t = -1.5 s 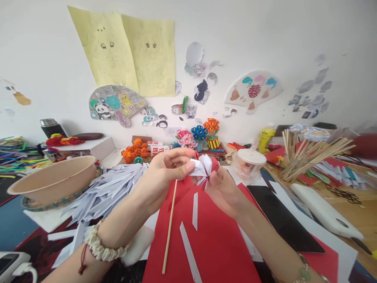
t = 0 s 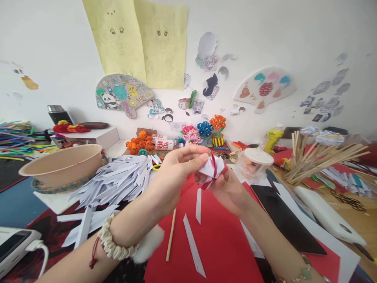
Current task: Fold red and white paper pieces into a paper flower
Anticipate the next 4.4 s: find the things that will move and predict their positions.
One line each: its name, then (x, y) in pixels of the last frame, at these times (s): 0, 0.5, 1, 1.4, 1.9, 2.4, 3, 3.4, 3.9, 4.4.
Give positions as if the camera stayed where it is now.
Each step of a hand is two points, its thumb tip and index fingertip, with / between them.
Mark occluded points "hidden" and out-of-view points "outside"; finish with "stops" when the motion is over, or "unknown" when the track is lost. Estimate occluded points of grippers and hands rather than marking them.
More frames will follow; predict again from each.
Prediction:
red and white folded paper flower: (212, 169) (212, 164) (210, 157) (214, 162) (218, 175) (220, 180) (208, 152) (211, 160) (210, 164) (211, 165)
left hand: (214, 156)/(209, 154) (221, 161)/(210, 146) (208, 152)/(201, 146) (213, 154)/(207, 150) (220, 163)/(208, 155) (224, 166)/(211, 157) (199, 154)/(204, 149) (198, 152)/(200, 145) (202, 156)/(205, 159) (210, 165)/(211, 160)
right hand: (220, 175)/(203, 170) (223, 168)/(207, 175) (207, 168)/(207, 157) (214, 170)/(210, 171) (223, 188)/(215, 185) (228, 197)/(212, 187) (207, 168)/(213, 146) (213, 156)/(210, 154) (210, 162)/(209, 149) (210, 165)/(215, 153)

